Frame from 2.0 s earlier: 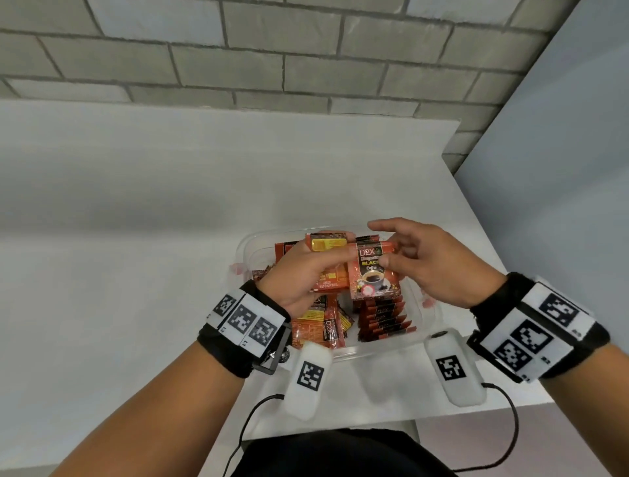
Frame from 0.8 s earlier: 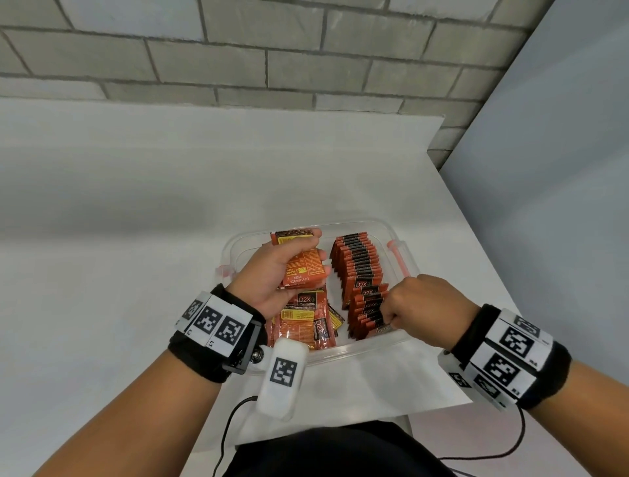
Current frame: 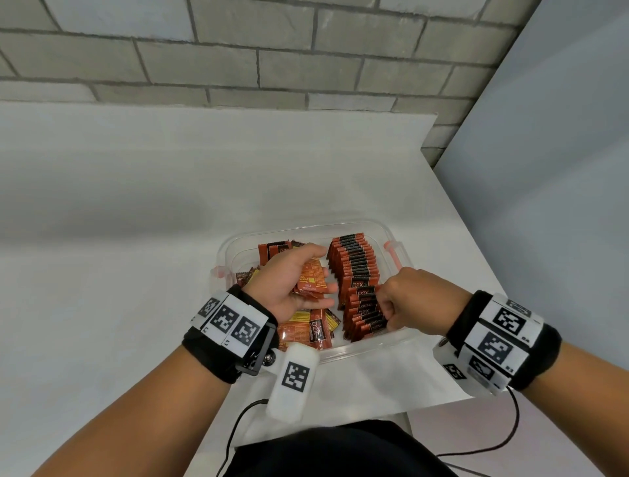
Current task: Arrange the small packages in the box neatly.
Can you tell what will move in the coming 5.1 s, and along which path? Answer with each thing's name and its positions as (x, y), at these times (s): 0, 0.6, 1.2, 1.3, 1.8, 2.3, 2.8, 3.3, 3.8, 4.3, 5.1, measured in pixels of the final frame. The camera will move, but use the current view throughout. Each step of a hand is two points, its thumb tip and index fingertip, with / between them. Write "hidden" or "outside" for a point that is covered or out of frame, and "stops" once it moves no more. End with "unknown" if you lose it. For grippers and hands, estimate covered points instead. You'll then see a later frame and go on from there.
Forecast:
stack of orange coffee sachets: (311, 276) (317, 282) (333, 301) (336, 301) (333, 299) (337, 291) (338, 290) (336, 283) (336, 277) (334, 269) (335, 266)
left hand: (330, 251)/(329, 254) (337, 257)/(335, 260) (340, 295)/(349, 295) (343, 296)/(354, 296) (340, 292)/(351, 281) (341, 284)/(352, 275) (343, 281)/(361, 273) (339, 273)/(354, 264) (340, 270)/(348, 261) (336, 260)/(341, 250) (338, 255)/(341, 247)
right hand: (384, 320)/(386, 318) (386, 322)/(393, 319) (378, 284)/(388, 267) (377, 286)/(387, 271) (375, 286)/(384, 271) (379, 286)/(369, 286) (376, 283)/(367, 283) (377, 282)/(360, 278) (373, 275)/(356, 269) (369, 268)/(356, 269) (367, 262)/(352, 258)

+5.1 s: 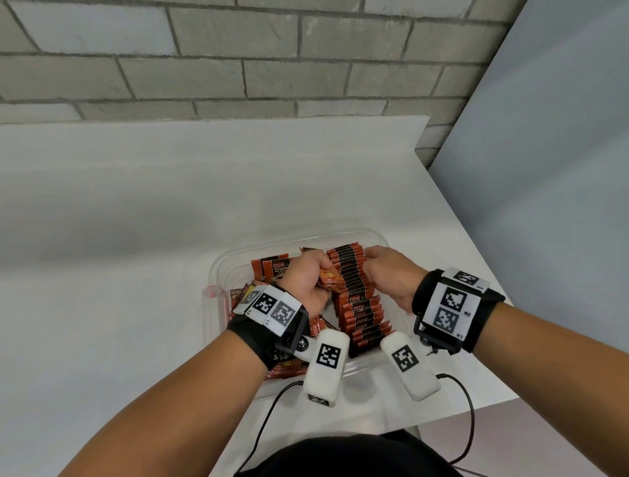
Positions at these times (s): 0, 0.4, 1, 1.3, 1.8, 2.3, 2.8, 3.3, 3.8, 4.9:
stack of orange coffee sachets: (330, 279) (329, 279) (328, 278) (328, 278) (326, 279) (226, 254) (186, 313) (193, 315) (193, 317) (169, 315)
small bunch of orange coffee sachets: hidden hidden hidden hidden hidden (296, 291) (277, 294) (268, 297) (265, 293) (297, 315)
left hand: (332, 268)/(335, 260) (332, 268)/(334, 260) (331, 268)/(333, 258) (328, 269)/(330, 261) (327, 270)/(328, 263) (237, 248)/(253, 213) (208, 288)/(207, 281) (216, 294)/(214, 281) (213, 294)/(213, 281) (183, 284)/(185, 277)
right hand: (363, 274)/(347, 270) (362, 274)/(348, 271) (360, 272)/(344, 261) (360, 273)/(342, 265) (362, 274)/(344, 264) (368, 266)/(359, 249) (290, 298)/(293, 301) (282, 301)/(295, 300) (293, 298)/(281, 283) (297, 316)/(303, 308)

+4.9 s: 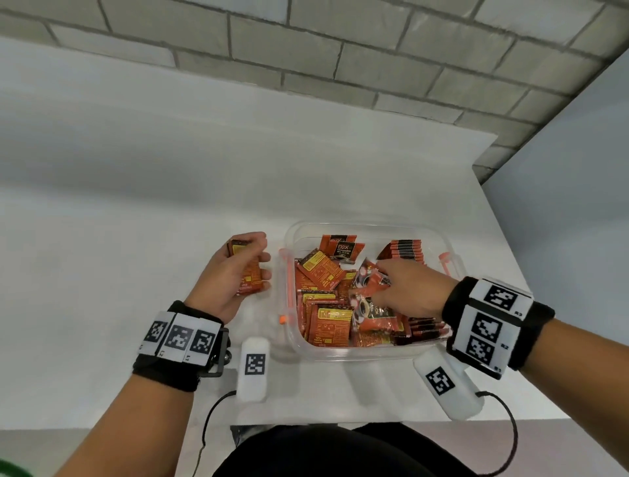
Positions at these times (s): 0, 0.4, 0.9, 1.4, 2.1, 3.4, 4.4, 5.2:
stack of orange coffee sachets: (247, 267) (277, 233) (340, 247) (241, 222) (264, 239) (264, 242) (294, 213) (373, 230)
small bunch of orange coffee sachets: (372, 291) (383, 232) (362, 223) (242, 215) (265, 233) (264, 235) (296, 206) hidden
left hand: (264, 240)/(266, 235) (303, 191)/(305, 197) (370, 224)/(392, 217) (250, 214)/(262, 183) (275, 235)/(283, 205) (275, 237)/(280, 210) (306, 208)/(321, 173) (395, 232)/(383, 190)
right hand: (364, 293)/(370, 288) (390, 237)/(370, 219) (356, 217)/(352, 198) (360, 249)/(359, 255) (341, 253)/(335, 261) (349, 287)/(347, 297) (378, 229)/(371, 236) (420, 224)/(405, 233)

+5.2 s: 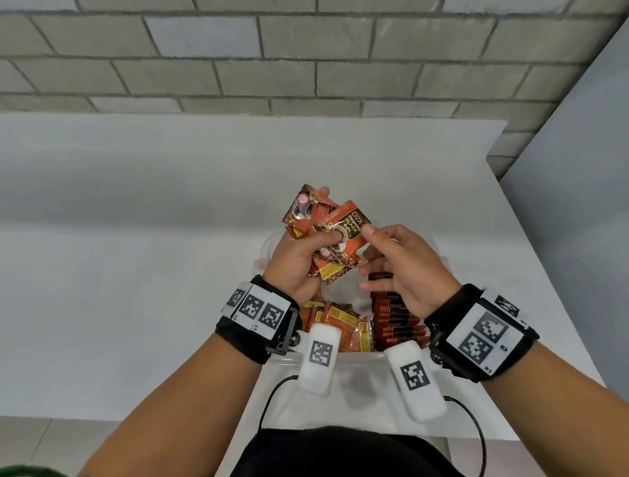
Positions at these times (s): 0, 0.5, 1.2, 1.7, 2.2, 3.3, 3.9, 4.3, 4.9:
stack of orange coffee sachets: (325, 236) (327, 225) (325, 239) (319, 232) (331, 241) (338, 221) (341, 230) (343, 225) (323, 229)
left hand: (345, 237)/(338, 196) (345, 232)/(342, 192) (326, 222)/(337, 213) (319, 212)/(329, 205) (344, 245)/(348, 227) (350, 222)/(366, 216) (354, 204)/(375, 211) (355, 200)/(377, 211) (331, 231)/(351, 205)
right hand: (362, 226)/(364, 236) (366, 234)/(366, 220) (372, 235)/(364, 224) (360, 250)/(346, 244) (371, 235)/(356, 224) (339, 225)/(341, 203) (318, 268)/(331, 178) (323, 264)/(330, 181) (336, 218)/(335, 191)

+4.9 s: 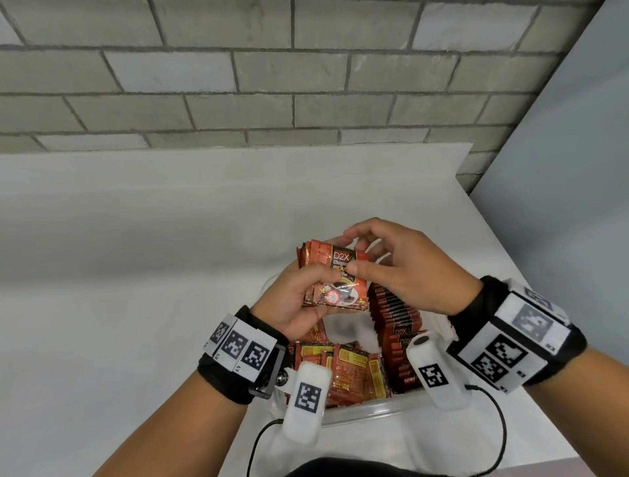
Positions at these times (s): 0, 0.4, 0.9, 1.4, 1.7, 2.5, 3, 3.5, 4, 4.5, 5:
stack of orange coffee sachets: (333, 275) (323, 275) (296, 266) (256, 267) (253, 267) (257, 268) (269, 267) (297, 281) (286, 273) (269, 267) (267, 268)
orange and black coffee sachet: (343, 277) (339, 276) (347, 271) (347, 288) (347, 291) (346, 293) (346, 290) (347, 291) hidden hidden hidden
orange and black coffee sachet: hidden hidden (301, 265) (260, 267) (255, 267) (260, 268) (271, 267) (315, 283) (337, 276) (343, 292) (341, 293)
orange and black coffee sachet: hidden hidden hidden hidden hidden hidden hidden hidden (289, 272) (272, 267) (271, 269)
left hand: (344, 279)/(356, 247) (339, 279)/(342, 238) (321, 257)/(317, 231) (264, 247)/(272, 231) (261, 248)/(270, 233) (265, 250)/(274, 234) (280, 255)/(283, 254) (319, 278)/(328, 250) (307, 259)/(305, 246) (281, 252)/(284, 244) (279, 254)/(285, 245)
right hand: (347, 264)/(340, 234) (336, 255)/(327, 237) (353, 254)/(351, 250) (352, 275)/(350, 276) (353, 277)/(348, 282) (358, 277)/(352, 281) (349, 265)/(361, 265) (323, 272)/(316, 248) (344, 261)/(341, 256) (349, 280)/(349, 280) (356, 277)/(356, 281)

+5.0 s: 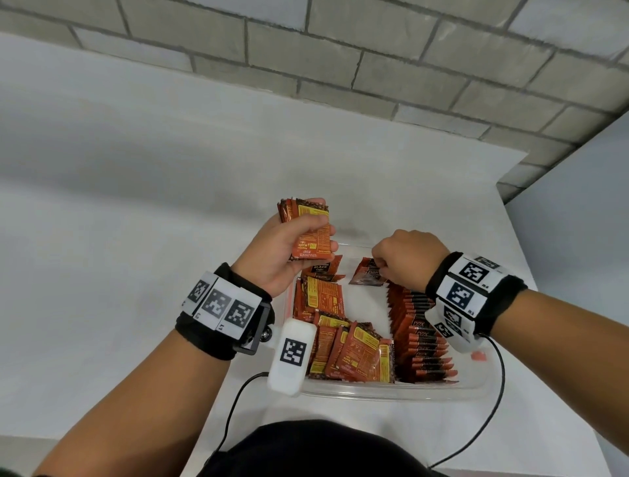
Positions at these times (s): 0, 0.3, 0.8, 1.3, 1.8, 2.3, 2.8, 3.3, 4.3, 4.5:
stack of orange coffee sachets: (308, 229) (309, 230) (311, 230) (318, 235) (339, 243) (336, 238) (293, 221) (295, 225) (300, 226) (313, 231)
orange and black coffee sachet: (312, 231) (313, 232) (315, 232) (329, 240) (383, 237) (374, 250) (379, 273) (370, 274) (373, 277) (375, 277)
left hand: (325, 217)/(331, 209) (325, 218)/(331, 213) (329, 217)/(333, 213) (334, 224)/(342, 217) (369, 216)/(378, 225) (369, 239)/(370, 222) (315, 202)/(316, 205) (315, 208)/(317, 209) (314, 209)/(320, 212) (327, 221)/(334, 208)
right hand: (387, 260)/(385, 265) (390, 257)/(391, 263) (393, 253)/(395, 266) (390, 243)/(390, 239) (391, 235)/(402, 227) (386, 236)/(384, 219) (390, 267)/(384, 261) (392, 266)/(383, 269) (392, 255)/(387, 255) (395, 239)/(395, 238)

